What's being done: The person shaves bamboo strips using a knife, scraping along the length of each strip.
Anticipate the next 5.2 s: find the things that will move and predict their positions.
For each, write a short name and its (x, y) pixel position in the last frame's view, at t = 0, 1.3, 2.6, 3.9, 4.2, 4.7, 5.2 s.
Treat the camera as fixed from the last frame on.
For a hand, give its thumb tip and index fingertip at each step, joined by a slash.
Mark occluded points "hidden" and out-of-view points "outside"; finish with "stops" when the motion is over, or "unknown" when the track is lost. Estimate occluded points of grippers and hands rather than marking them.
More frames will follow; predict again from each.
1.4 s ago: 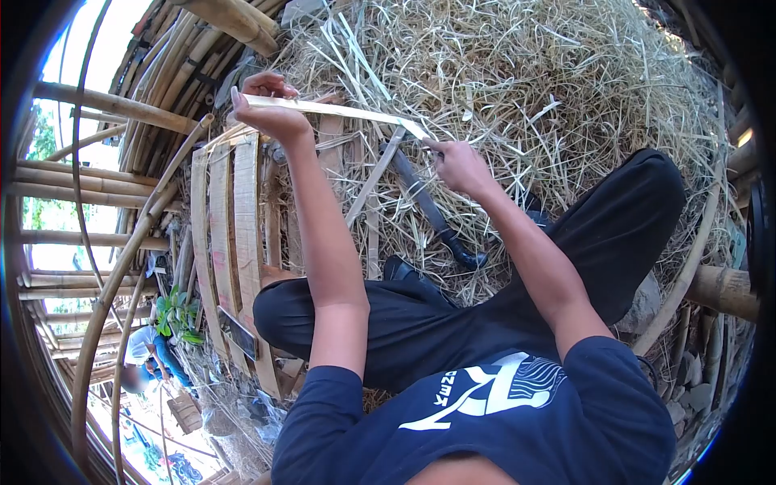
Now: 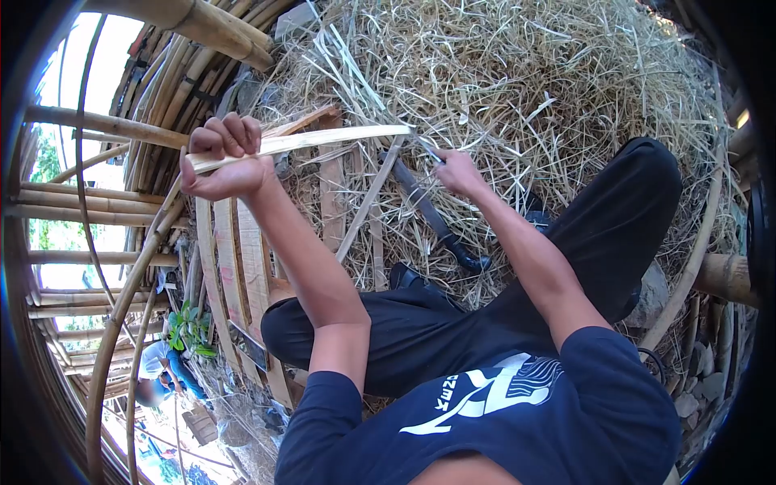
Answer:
pale flat bamboo strip: (303, 139) (301, 143) (300, 142) (319, 127) (321, 127) (322, 105) (321, 109)
small knife with black handle: (428, 149) (425, 153) (415, 155) (376, 152) (387, 151) (388, 136) (399, 142)
left hand: (179, 157)/(218, 156) (177, 158)/(215, 158) (184, 150)/(224, 153) (235, 114)/(266, 122) (234, 113)/(267, 121) (249, 70)/(283, 80) (237, 71)/(277, 78)
right hand: (439, 167)/(431, 151) (435, 170)/(430, 158) (430, 169)/(419, 155) (397, 176)/(383, 156) (405, 170)/(393, 150) (414, 164)/(400, 145) (423, 170)/(412, 155)

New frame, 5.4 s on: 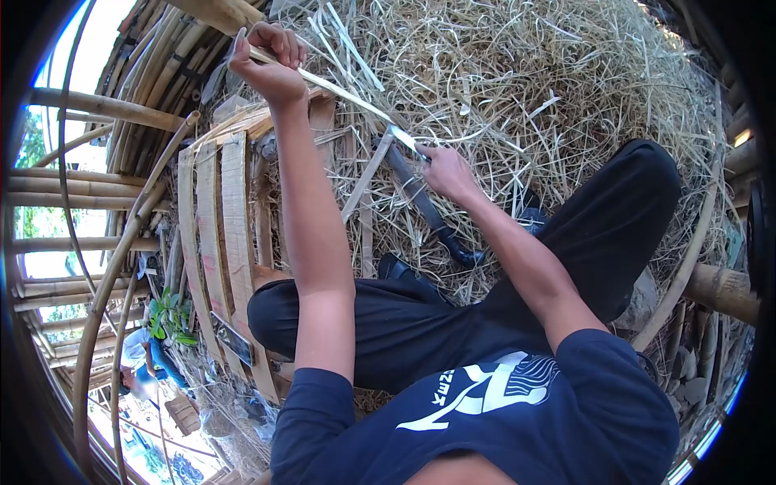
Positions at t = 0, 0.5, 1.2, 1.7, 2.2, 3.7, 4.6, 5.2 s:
pale flat bamboo strip: (325, 84) (310, 94) (296, 115) (301, 115) (308, 104) (303, 105) (311, 98) (306, 88)
small knife with black handle: (412, 144) (410, 140) (400, 135) (391, 140) (395, 144) (396, 131) (379, 127) (376, 121)
left hand: (234, 38)/(277, 49) (212, 64)/(255, 71) (192, 112)/(236, 107) (195, 111)/(243, 103) (205, 89)/(256, 86) (207, 91)/(260, 87) (215, 70)/(270, 72) (223, 58)/(279, 62)
right hand: (433, 166)/(419, 147) (419, 155)/(412, 140) (412, 155)/(407, 140) (399, 159)/(393, 144) (408, 161)/(400, 144) (420, 149)/(402, 132) (403, 154)/(388, 131) (407, 150)/(387, 124)

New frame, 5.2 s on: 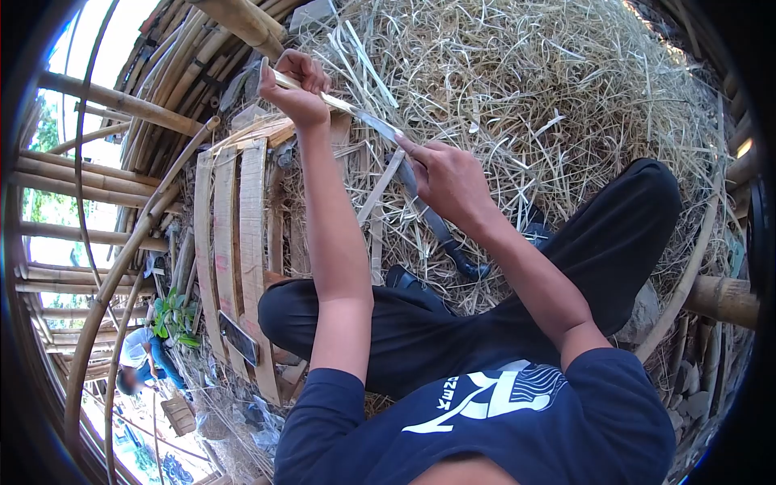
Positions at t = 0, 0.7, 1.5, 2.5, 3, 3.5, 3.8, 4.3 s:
pale flat bamboo strip: (330, 99) (322, 90) hidden hidden hidden (319, 113) (301, 128) (302, 130)
small knife with black handle: (392, 133) (386, 127) (412, 96) (428, 59) (425, 122) (439, 155) (441, 173) (435, 176)
left hand: (256, 66)/(306, 74) (268, 58)/(314, 32) (330, 0)/outside outside (328, 1)/(371, 2) (241, 75)/(285, 49) (218, 119)/(243, 95) (222, 119)/(247, 102)
right hand: (419, 161)/(402, 137) (408, 155)/(398, 126) (437, 120)/(425, 99) (449, 87)/(439, 76) (446, 132)/(439, 121) (451, 175)/(459, 164) (454, 189)/(462, 178) (449, 192)/(454, 178)

